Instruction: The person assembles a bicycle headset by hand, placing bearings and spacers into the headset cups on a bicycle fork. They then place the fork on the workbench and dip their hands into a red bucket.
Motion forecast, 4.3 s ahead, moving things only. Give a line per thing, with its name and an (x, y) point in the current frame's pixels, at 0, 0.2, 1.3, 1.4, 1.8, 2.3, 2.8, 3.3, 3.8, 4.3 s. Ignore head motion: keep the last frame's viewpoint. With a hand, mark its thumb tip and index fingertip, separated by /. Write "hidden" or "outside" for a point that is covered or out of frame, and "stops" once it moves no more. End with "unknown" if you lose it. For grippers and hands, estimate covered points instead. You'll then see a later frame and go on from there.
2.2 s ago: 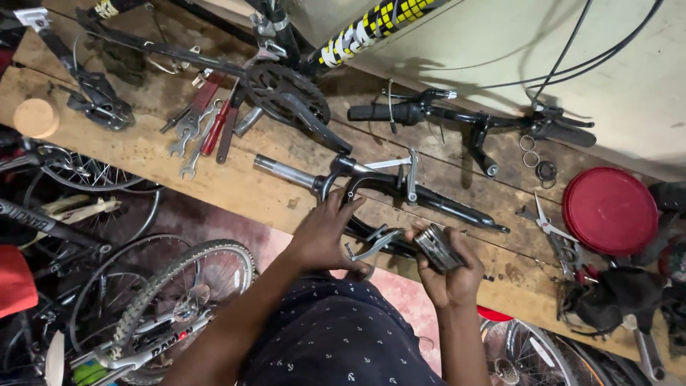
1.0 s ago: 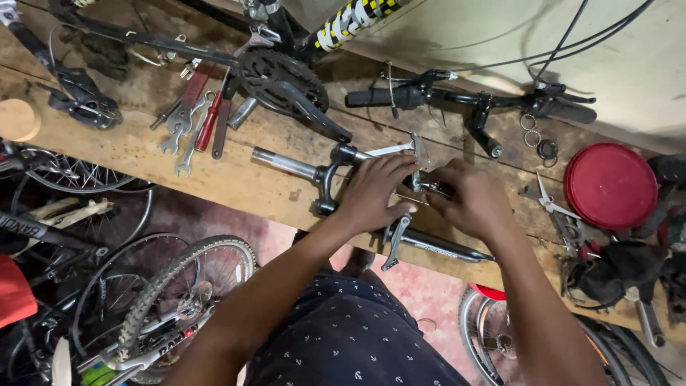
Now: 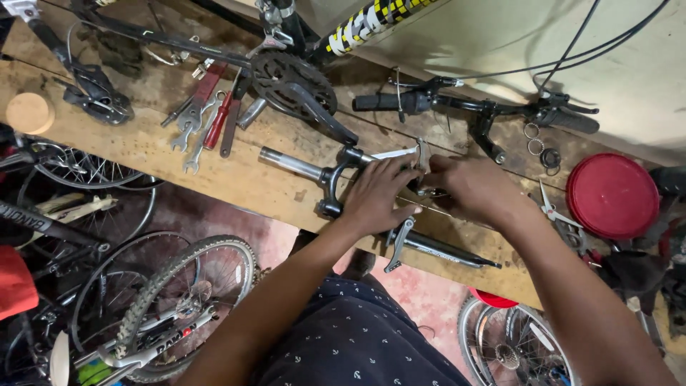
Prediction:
folding multi-tool: (435, 191) (437, 187) (430, 189) (431, 188) (443, 176) (439, 235) (421, 239) (417, 238) stops
left hand: (419, 209)/(421, 175) (420, 206)/(423, 170) (416, 196)/(412, 179) (416, 197)/(413, 178) (420, 200)/(417, 174) (401, 268)/(405, 222) (392, 254)/(397, 232) (394, 254)/(390, 240) (400, 250)/(398, 234) (391, 252)/(394, 236)
right hand: (435, 204)/(433, 194) (440, 200)/(437, 191) (426, 206)/(422, 186) (425, 207)/(421, 186) (435, 187)/(435, 162) (437, 248)/(426, 220) (424, 249)/(416, 229) (415, 248)/(412, 233) (397, 240)/(405, 225) (392, 240)/(401, 223)

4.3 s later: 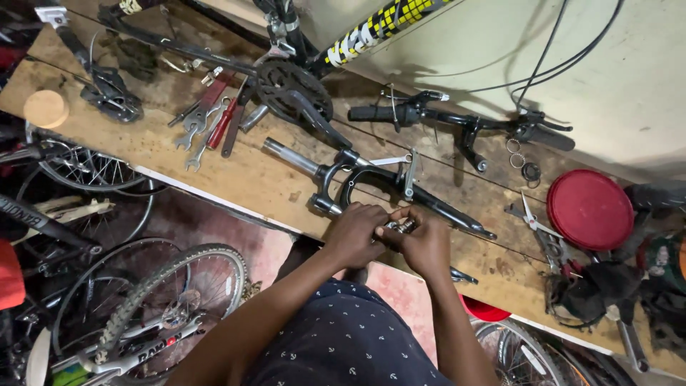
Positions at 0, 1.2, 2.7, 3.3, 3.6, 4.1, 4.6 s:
folding multi-tool: (401, 225) hidden (511, 220) stops
left hand: (381, 247)/(384, 232) (359, 257)/(370, 220) (374, 240)/(359, 212) (360, 241)/(358, 214) (364, 243)/(355, 197) (353, 237)/(348, 188) (358, 216)/(345, 187)
right hand: (381, 231)/(391, 217) (486, 200)/(506, 186) (391, 266)/(432, 210) stops

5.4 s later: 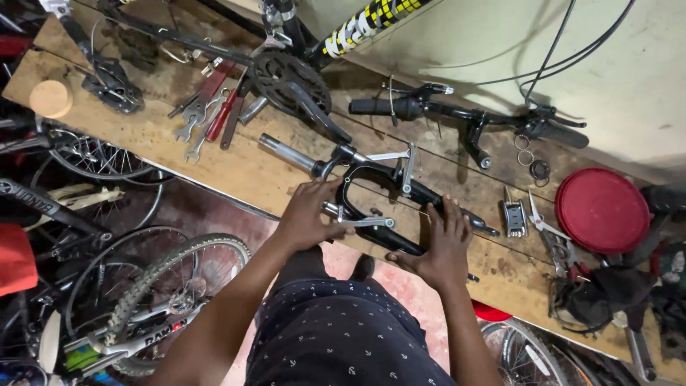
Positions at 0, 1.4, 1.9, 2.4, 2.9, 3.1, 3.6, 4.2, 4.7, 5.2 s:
silver brake arm: (369, 222) (372, 212) (370, 224) (374, 214) (381, 240) stops
silver brake arm: (408, 170) (408, 170) (408, 170) (408, 170) (408, 170) (408, 170) (405, 170) (393, 176) stops
left hand: (349, 234)/(343, 181) (354, 210)/(337, 182) (351, 244)/(337, 188) (353, 215)/(339, 181) (350, 219)/(336, 186) (396, 191)/(403, 165) (408, 185)/(420, 147) (388, 225)/(390, 167) (387, 249)/(383, 167) (389, 238)/(381, 167)
right hand: (386, 260)/(427, 207) (389, 258)/(427, 205) (389, 259)/(427, 205) (390, 257)/(427, 204) (410, 213)/(435, 196) (413, 212)/(437, 194) stops

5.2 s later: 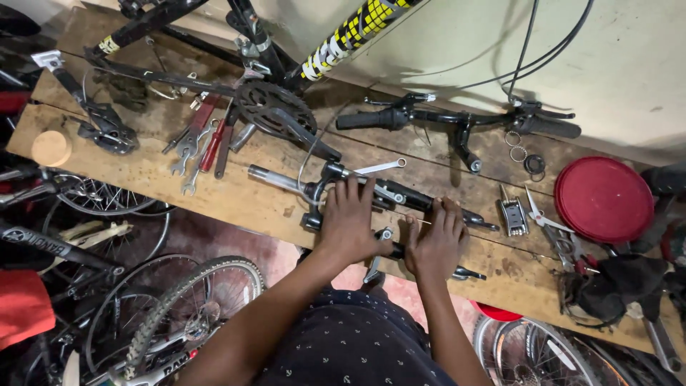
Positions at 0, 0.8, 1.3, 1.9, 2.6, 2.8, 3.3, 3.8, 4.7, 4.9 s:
left hand: (386, 253)/(371, 183) (392, 248)/(371, 190) (391, 248)/(370, 190) (394, 243)/(376, 181) (395, 246)/(376, 181) (392, 247)/(377, 178) (391, 245)/(373, 187) (394, 247)/(377, 180) (387, 216)/(386, 214) (369, 228)/(372, 224)

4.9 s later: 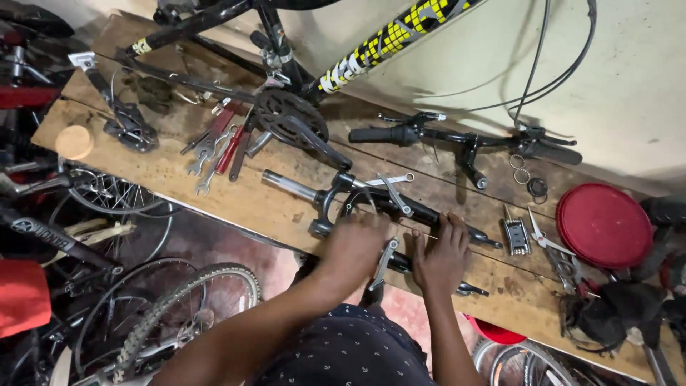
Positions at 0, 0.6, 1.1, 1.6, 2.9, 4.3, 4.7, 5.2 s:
small red plastic bucket: (497, 330) (497, 330) (497, 330) (497, 330) (497, 330) (488, 321) (492, 333) outside
left hand: (377, 235)/(380, 231) (328, 239)/(322, 219) (347, 243)/(343, 229) (386, 297)/(376, 259) (374, 274)/(379, 261) (477, 348)/(475, 341) (424, 342)/(422, 328) (505, 366)/(502, 331)
right hand: (415, 230)/(441, 218) (430, 236)/(449, 222) (432, 236)/(420, 249) (430, 235)/(416, 254) (426, 250)/(416, 265) (501, 331)/(495, 330) (504, 352)/(499, 370) outside

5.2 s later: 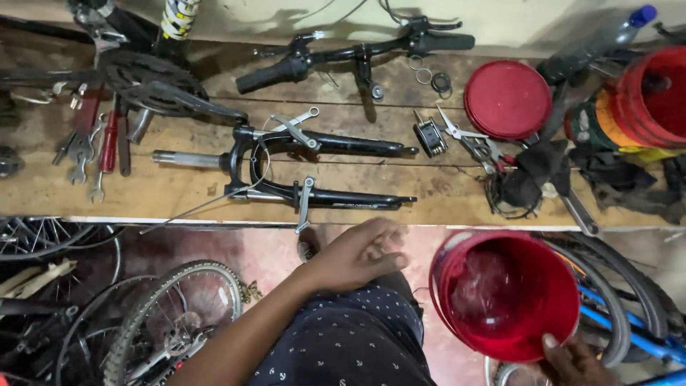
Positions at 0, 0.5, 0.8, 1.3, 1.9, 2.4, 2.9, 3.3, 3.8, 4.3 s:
small red plastic bucket: (506, 294) (468, 184) (492, 166) (512, 176) (505, 175) (506, 166) (510, 172) (484, 169) (469, 132) (435, 48)
left hand: (403, 260)/(407, 231) (416, 152)/(410, 141) (439, 145)/(427, 139) (473, 168)/(455, 148) (476, 168)/(459, 149) (464, 152)/(451, 145) (478, 148)/(459, 146) (424, 135)/(426, 143) unknown
right hand: (549, 339)/(546, 332) (514, 217)/(518, 200) (546, 197)/(555, 175) (440, 193)/(439, 199) (430, 188)/(427, 200) (470, 203)/(452, 197) (501, 200)/(504, 180) (488, 186)/(494, 164) (408, 166)/(414, 130) (422, 132)/(425, 99)

